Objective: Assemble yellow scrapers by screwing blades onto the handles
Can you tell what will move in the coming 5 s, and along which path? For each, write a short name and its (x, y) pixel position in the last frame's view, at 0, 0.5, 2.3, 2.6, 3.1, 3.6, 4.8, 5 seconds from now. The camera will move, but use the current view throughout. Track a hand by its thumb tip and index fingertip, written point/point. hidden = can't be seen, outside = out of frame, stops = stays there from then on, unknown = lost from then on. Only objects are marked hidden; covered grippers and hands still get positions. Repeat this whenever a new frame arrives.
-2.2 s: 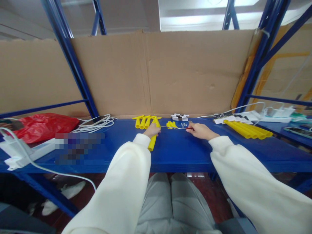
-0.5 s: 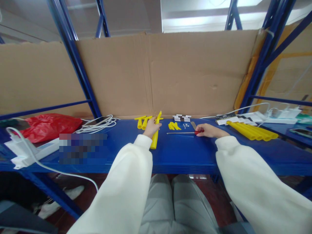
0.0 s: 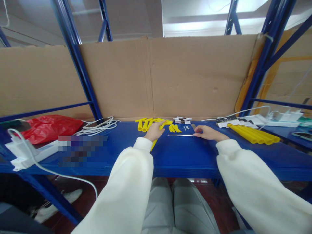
yellow T-shaped scraper handle: (158, 133) (159, 137) (165, 133) stops
red-handled screwdriver: (193, 135) (201, 135) stops
small silver screw: hidden hidden hidden hidden (181, 125) (173, 128) stops
left hand: (164, 129)/(166, 120) (164, 133)/(168, 127) (167, 136)/(170, 130) stops
right hand: (193, 134)/(193, 133) (186, 129)/(186, 130) (184, 132)/(185, 130) (186, 131)/(185, 131) (182, 126)/(180, 128) (173, 127)/(173, 130) (173, 130)/(173, 131) (174, 130)/(174, 132)

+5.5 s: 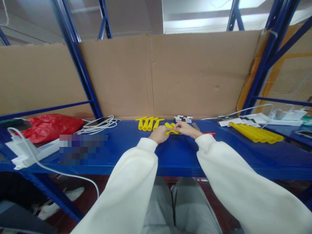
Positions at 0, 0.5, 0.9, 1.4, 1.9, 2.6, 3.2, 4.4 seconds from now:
yellow T-shaped scraper handle: (167, 133) (167, 132) (167, 133) (168, 133) (168, 133) (168, 131) (167, 126) (159, 138)
left hand: (167, 134)/(174, 129) (168, 134)/(174, 129) (167, 134)/(174, 129) (167, 134)/(174, 130) (167, 134)/(175, 129) (169, 133)/(175, 128) (166, 129)/(174, 123) (166, 128)/(164, 122)
right hand: (175, 129)/(175, 130) (173, 129)/(174, 127) (174, 129)/(174, 130) (176, 129)/(175, 130) (174, 131)/(177, 127) (175, 129)/(178, 126) (174, 123)/(177, 121) (190, 126)/(187, 126)

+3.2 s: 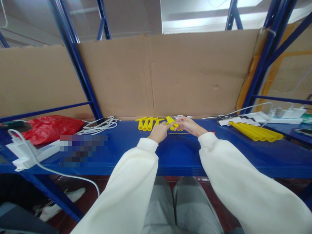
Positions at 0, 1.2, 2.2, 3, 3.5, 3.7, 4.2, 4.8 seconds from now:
yellow T-shaped scraper handle: (167, 126) (159, 138) (163, 136) (163, 136) (163, 136) (164, 136) (164, 136) (162, 134)
left hand: (166, 128)/(174, 123) (165, 127)/(164, 122) (173, 127)/(173, 121) (173, 127)/(174, 122) (173, 127)/(175, 121) (175, 127)/(175, 121) (174, 125)/(174, 120) (169, 122)/(168, 117)
right hand: (174, 123)/(176, 120) (190, 125)/(187, 126) (174, 122)/(175, 124) (174, 121)/(175, 123) (171, 121)/(173, 123) (172, 121)/(174, 122) (172, 120)/(174, 122) (175, 124)/(176, 123)

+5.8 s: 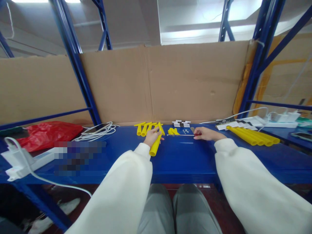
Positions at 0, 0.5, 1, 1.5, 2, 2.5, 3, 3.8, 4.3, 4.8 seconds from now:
red-handled screwdriver: (192, 135) (189, 131) (189, 132) (189, 129) stops
right hand: (191, 139)/(195, 136) (188, 135)/(193, 132) (188, 135)/(193, 132) (190, 132)/(191, 132) (190, 133)/(191, 132) (190, 133)/(191, 131) (189, 133)/(190, 131) (189, 132)/(190, 133) (189, 132)/(190, 132) (190, 132)/(191, 130)

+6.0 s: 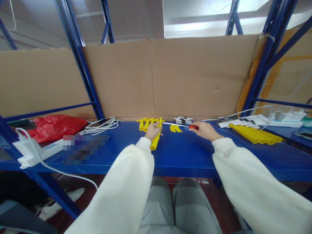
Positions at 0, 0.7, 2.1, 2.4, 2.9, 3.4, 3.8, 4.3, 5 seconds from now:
right hand: (190, 128)/(189, 126) (190, 130)/(190, 128) (189, 131)/(192, 131) (188, 131)/(190, 132) (188, 131)/(191, 133) (186, 131)/(190, 133) (186, 134)/(192, 130) (188, 131)/(191, 133) (188, 132)/(191, 130)

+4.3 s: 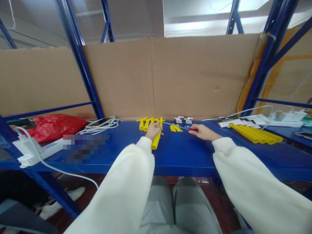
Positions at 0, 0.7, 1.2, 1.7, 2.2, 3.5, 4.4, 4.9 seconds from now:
yellow T-shaped scraper handle: (157, 136) (157, 137) (157, 137) (159, 134) (161, 133) (163, 135) stops
red-handled screwdriver: (187, 129) (188, 129) (188, 128) (190, 128) (192, 131) (195, 132) (191, 133) (191, 133)
left hand: (162, 127)/(159, 121) (163, 127)/(160, 121) (163, 127)/(160, 121) (163, 129)/(163, 119) (164, 130)/(163, 122) (161, 128)/(164, 124) (163, 124)/(166, 123) (163, 126)/(166, 125)
right hand: (188, 131)/(191, 133) (188, 132)/(192, 130) (189, 130)/(190, 132) (190, 130)/(193, 132) (193, 133)/(194, 133) (201, 131)/(195, 129) unknown

